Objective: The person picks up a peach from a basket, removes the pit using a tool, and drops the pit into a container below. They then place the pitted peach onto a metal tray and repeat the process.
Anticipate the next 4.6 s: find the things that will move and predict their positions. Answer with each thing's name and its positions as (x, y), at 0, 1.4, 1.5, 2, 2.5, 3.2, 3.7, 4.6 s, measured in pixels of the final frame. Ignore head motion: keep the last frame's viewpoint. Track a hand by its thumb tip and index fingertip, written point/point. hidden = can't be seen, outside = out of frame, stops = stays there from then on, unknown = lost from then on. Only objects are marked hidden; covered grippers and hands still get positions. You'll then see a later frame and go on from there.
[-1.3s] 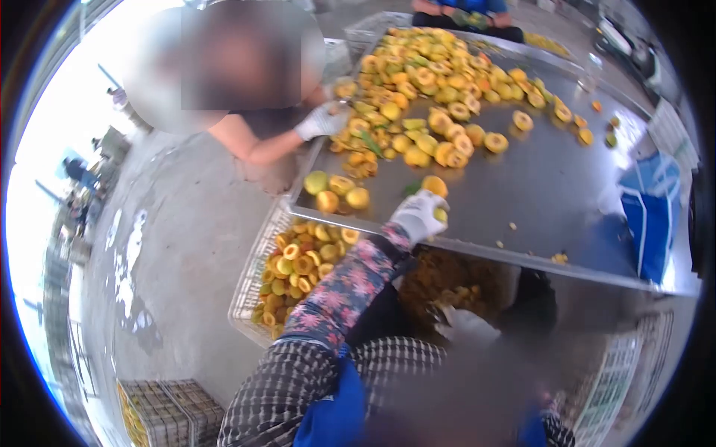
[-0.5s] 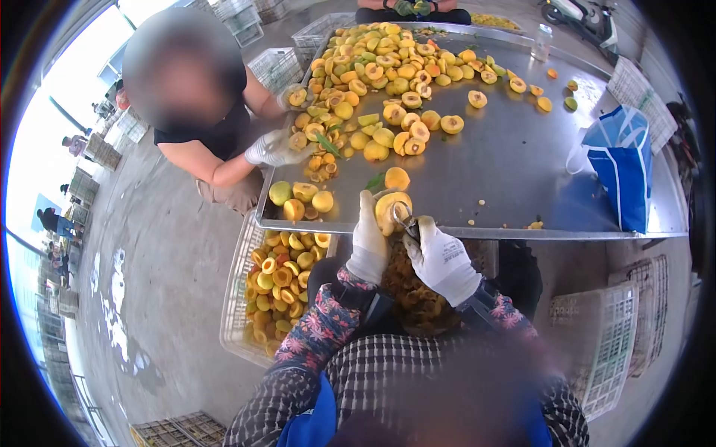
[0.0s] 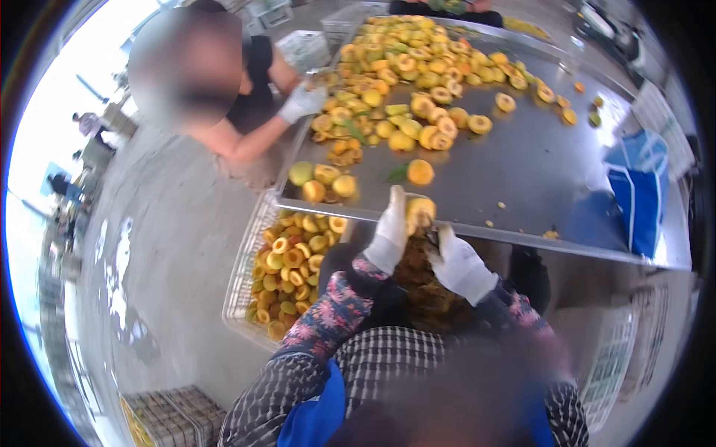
metal loop pitting tool: (431, 234) (426, 245) (430, 246) (432, 245) (432, 242) (465, 267) (423, 237) (465, 247)
yellow peach half: (420, 213) (426, 229) (427, 229) (429, 231) (433, 227) (433, 230) (420, 220) hidden
left hand: (395, 188)/(424, 197) (423, 194)/(435, 213) (421, 194)/(435, 213) (421, 196)/(433, 211) (420, 193)/(433, 208) (421, 197)/(434, 207) (394, 198)/(413, 202) (388, 180)/(384, 155)
right hand: (431, 247)/(437, 233) (426, 256)/(422, 250) (427, 258)/(419, 262) (428, 257)/(423, 262) (430, 252)/(422, 265) (474, 266)/(458, 287) (417, 249)/(425, 235) (456, 264)/(456, 257)

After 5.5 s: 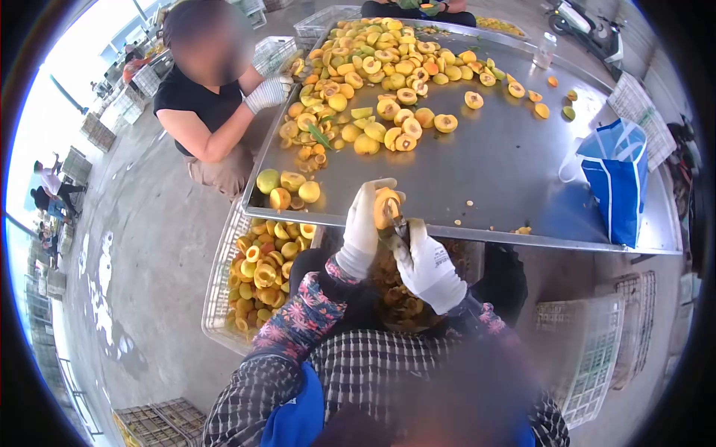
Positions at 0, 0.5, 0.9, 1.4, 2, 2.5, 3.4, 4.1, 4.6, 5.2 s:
orange peach half: (386, 208) (384, 213) (383, 210) (383, 215) (386, 208) (396, 229) hidden hidden hidden hidden
left hand: (364, 182)/(390, 183) (362, 193)/(385, 191) (358, 190)/(384, 186) (362, 194)/(385, 192) (362, 193)/(383, 187) (386, 198)/(402, 220) (389, 211)/(403, 223) (391, 213)/(406, 225) stops
right hand: (399, 243)/(405, 226) (393, 253)/(397, 235) (393, 245)/(400, 233) (395, 251)/(402, 231) (390, 246)/(392, 233) (400, 264)/(403, 246) (404, 274)/(406, 246) (395, 264)/(402, 252) (397, 264)/(403, 253) (401, 268)/(406, 244)

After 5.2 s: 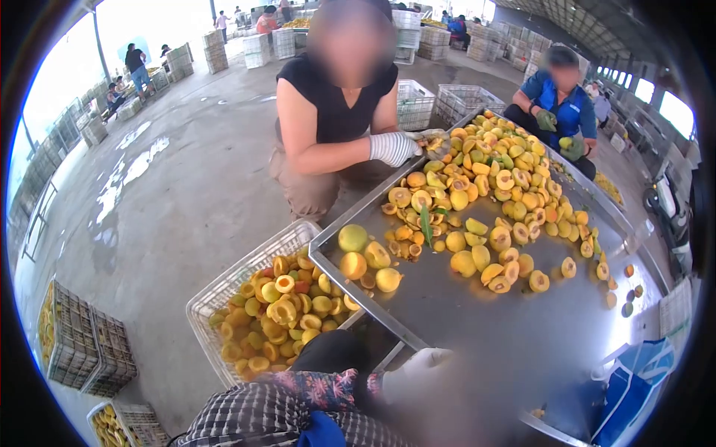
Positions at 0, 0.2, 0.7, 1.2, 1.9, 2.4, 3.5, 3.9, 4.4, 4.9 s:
metal loop pitting tool: hidden hidden hidden hidden (443, 389) (450, 405) (458, 428) (457, 400) (493, 402) (520, 407)
orange peach half: hidden hidden hidden hidden (454, 377) (462, 391) (444, 374) (439, 371) hidden hidden
left hand: (458, 363)/(463, 376) (459, 364)/(463, 376) (459, 363)/(462, 374) (460, 363)/(462, 375) (461, 341)/(463, 371) (472, 349)/(473, 387) (451, 342)/(464, 354) (437, 353)/(448, 343) (474, 293)/(481, 263) (541, 293)/(540, 280)
right hand: (428, 406)/(446, 385) (430, 404)/(446, 384) (431, 405)/(446, 384) (428, 405)/(446, 385) (429, 401)/(432, 394) (440, 413)/(433, 418) (446, 440)/(462, 425) (446, 413)/(460, 404) (481, 414)/(488, 405) (507, 416)/(507, 408)

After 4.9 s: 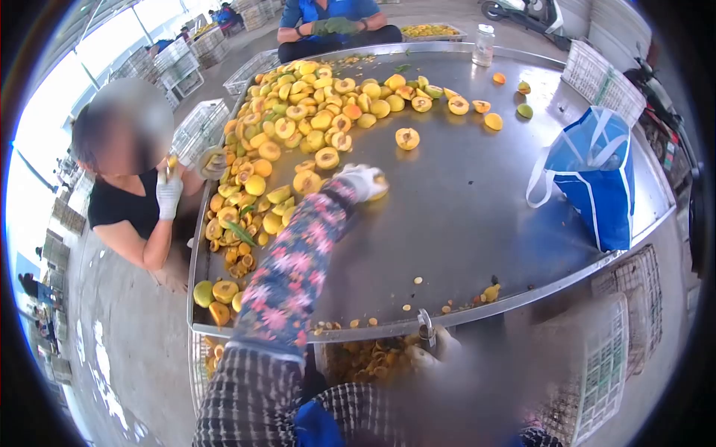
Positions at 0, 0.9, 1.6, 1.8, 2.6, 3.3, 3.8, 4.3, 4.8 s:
metal loop pitting tool: (426, 330) (405, 126) (293, 272) (321, 297) (308, 347) (318, 359) (313, 363) (318, 366) (323, 369)
yellow peach half: (407, 139) (403, 140) (287, 305) (288, 320) (285, 338) (308, 338) (303, 346) (305, 353) (318, 354)
left hand: (385, 191)/(379, 178) (294, 312)/(288, 296) (251, 286)/(282, 272) (252, 302)/(277, 292) (251, 323)/(281, 313) (270, 316)/(310, 316) (269, 324)/(302, 326) (284, 322)/(306, 337) (298, 321)/(318, 337)
right hand: (411, 351)/(413, 339) (409, 134)/(409, 123) (285, 292)/(290, 274) (304, 323)/(315, 299) (317, 365)/(316, 349) (326, 376)/(326, 366) (312, 381)/(317, 365) (313, 385)/(316, 369) (320, 382)/(323, 377)

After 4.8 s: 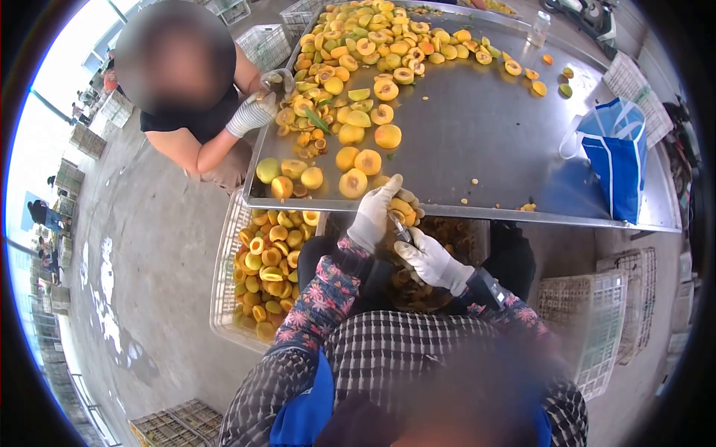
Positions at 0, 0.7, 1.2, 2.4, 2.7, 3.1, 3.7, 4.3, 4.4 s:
metal loop pitting tool: (402, 229) (427, 239) (442, 257) (408, 201) (409, 206) (412, 208) (415, 221) (439, 268) (436, 264)
yellow peach half: (402, 212) (421, 215) hidden hidden hidden hidden hidden hidden hidden
yellow peach half: (352, 183) (352, 183) (352, 183) (395, 187) (398, 191) (397, 196) (407, 209) hidden hidden
left hand: (393, 174)/(404, 195) (405, 178)/(420, 193) (323, 199)/(314, 193) (371, 162)/(393, 164) (375, 168)/(398, 171) (371, 169)/(401, 171) (396, 171)/(412, 190) (326, 199)/(320, 197) (317, 197)/(311, 186)
right hand: (398, 241)/(397, 241) (427, 261)/(430, 258) (450, 273)/(458, 263) (409, 220)/(419, 208) (412, 228)/(421, 210) (411, 227)/(414, 213) (420, 233)/(413, 250) (439, 281)/(443, 267) (437, 277)/(443, 265)

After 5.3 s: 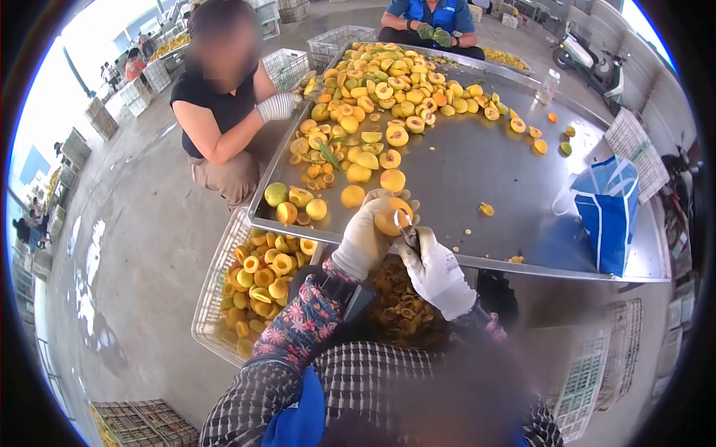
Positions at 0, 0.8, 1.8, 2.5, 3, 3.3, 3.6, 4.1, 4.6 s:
metal loop pitting tool: (407, 230) (404, 247) (431, 305) (414, 234) (391, 229) (387, 232) (387, 230) (389, 236) (417, 263)
orange peach half: (392, 217) (400, 229) hidden hidden hidden hidden hidden hidden hidden
greenish-orange peach half: (386, 227) (386, 227) (386, 227) (387, 214) (382, 216) (380, 213) (379, 213) (385, 222) (412, 243)
left hand: (384, 195)/(393, 190) (377, 198)/(401, 211) (334, 232)/(328, 219) (373, 191)/(392, 192) (360, 189)/(382, 200) (362, 188)/(381, 198) (359, 183)/(381, 197) (369, 186)/(387, 211) (407, 212)/(417, 235)
right hand: (408, 249)/(415, 242) (403, 260)/(400, 268) (434, 318)/(434, 294) (413, 252)/(417, 242) (395, 243)/(402, 233) (385, 243)/(392, 233) (389, 242)/(394, 231) (390, 246)/(387, 251) (428, 268)/(418, 281)

